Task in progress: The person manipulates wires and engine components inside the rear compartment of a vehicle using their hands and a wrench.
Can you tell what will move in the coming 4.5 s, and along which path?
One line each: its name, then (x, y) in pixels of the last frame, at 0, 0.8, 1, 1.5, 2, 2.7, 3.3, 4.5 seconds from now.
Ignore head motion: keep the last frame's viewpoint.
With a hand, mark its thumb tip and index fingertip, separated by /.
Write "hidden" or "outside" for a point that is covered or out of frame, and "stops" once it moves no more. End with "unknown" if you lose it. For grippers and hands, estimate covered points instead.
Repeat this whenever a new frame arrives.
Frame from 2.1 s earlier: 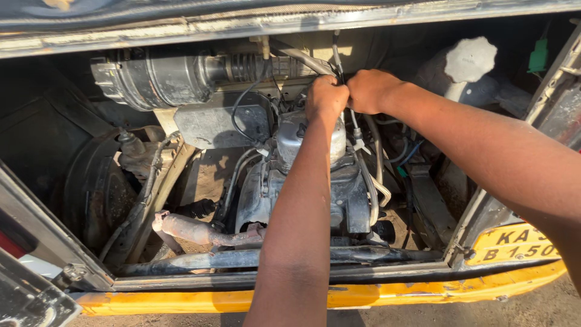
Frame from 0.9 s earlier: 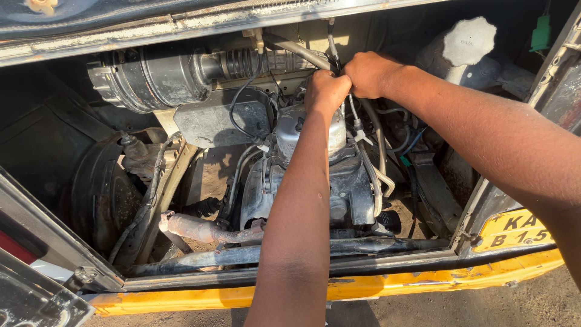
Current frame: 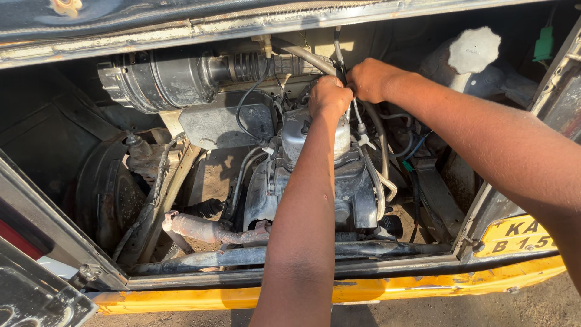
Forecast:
right hand: (352, 92)/(354, 89) (375, 101)/(367, 91) (368, 97)/(366, 92) (351, 88)/(354, 85) (352, 93)/(345, 87) (355, 91)/(343, 85) (353, 100)/(344, 87) (350, 92)/(347, 84)

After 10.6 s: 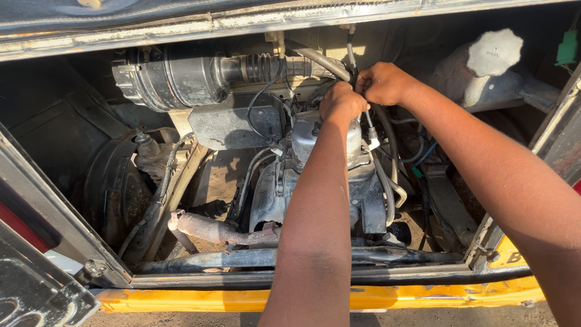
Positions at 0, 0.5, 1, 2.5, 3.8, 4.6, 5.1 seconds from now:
T-handle socket wrench: (356, 86) (356, 85) (359, 90) (360, 87) (394, 150) outside hidden
small metal bolt: hidden hidden hidden hidden (371, 180) outside outside
left hand: (369, 107)/(353, 99) (372, 108)/(354, 101) (373, 108)/(353, 101) (366, 106)/(351, 95) (366, 171)/(370, 175) outside outside
right hand: (372, 97)/(360, 94) (370, 103)/(355, 92) (362, 95)/(362, 95) (368, 98)/(364, 90) (421, 140)/(425, 137) outside outside

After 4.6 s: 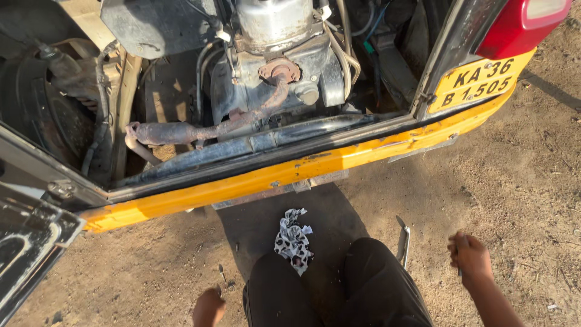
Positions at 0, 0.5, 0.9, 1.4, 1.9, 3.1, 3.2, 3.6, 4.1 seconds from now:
T-handle socket wrench: (457, 254) hidden hidden hidden hidden (351, 101) (323, 69) (236, 31) (233, 32)
small metal bolt: (219, 290) (215, 276) (211, 290) (208, 274) hidden hidden hidden hidden hidden
left hand: (221, 289)/(217, 291) (223, 272)/(221, 272) (210, 291)/(206, 279) (216, 286)/(209, 274) (223, 279)/(224, 271) (274, 128)/(266, 128) (275, 121)/(268, 126) (280, 111)/(275, 117) (276, 115)/(270, 121)
right hand: (458, 235)/(448, 243) (433, 262)/(430, 269) (425, 266)/(422, 275) (422, 268)/(421, 278) (423, 268)/(425, 278) (355, 84)/(362, 75) (318, 67)/(326, 54) (227, 16)/(231, 7) (227, 16)/(235, 6)

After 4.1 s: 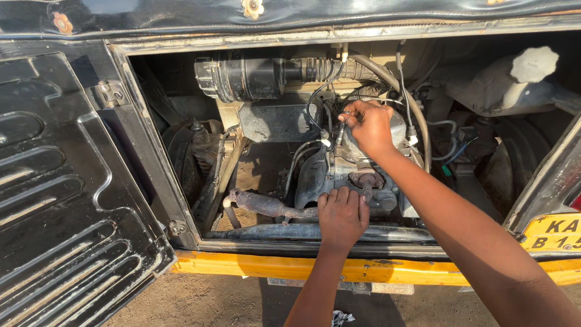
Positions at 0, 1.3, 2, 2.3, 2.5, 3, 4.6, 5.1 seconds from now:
T-handle socket wrench: (341, 129) (345, 130) (343, 130) (341, 129) (341, 128) (340, 130) hidden (321, 166)
left hand: (362, 198)/(355, 202) (349, 185)/(350, 182) (345, 120)/(343, 117) (343, 118)/(342, 118) (337, 117)/(341, 117) (341, 121)/(341, 118) unknown
right hand: (340, 118)/(347, 112) (346, 118)/(346, 112) (350, 115)/(349, 109) (345, 116)/(347, 112) (339, 115)/(348, 114) (338, 116)/(342, 113) outside outside

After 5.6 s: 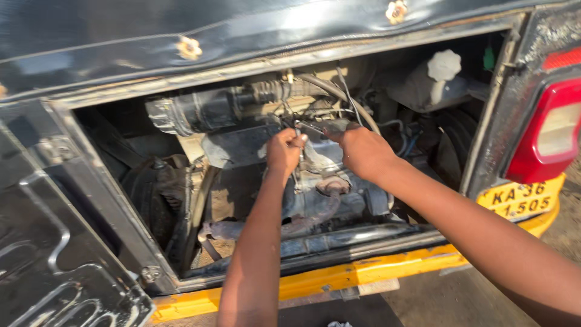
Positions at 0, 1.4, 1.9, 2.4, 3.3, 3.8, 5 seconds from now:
T-handle socket wrench: (300, 141) (306, 117) (306, 113) (301, 112) (301, 109) (301, 123) hidden
silver ring spanner: (320, 132) (333, 103) (319, 97) (312, 97) (312, 91) (315, 110) (333, 123)
left hand: (305, 138)/(298, 145) (310, 117)/(307, 111) (309, 115)/(304, 107) (306, 115)/(299, 110) (303, 114)/(298, 113) (302, 114)/(306, 109) (309, 125)/(311, 113)
right hand: (350, 151)/(324, 130) (366, 104)/(356, 98) (338, 94)/(337, 94) (335, 100)/(334, 97) (323, 90)/(317, 85) (321, 117)/(332, 120) (343, 131)/(344, 136)

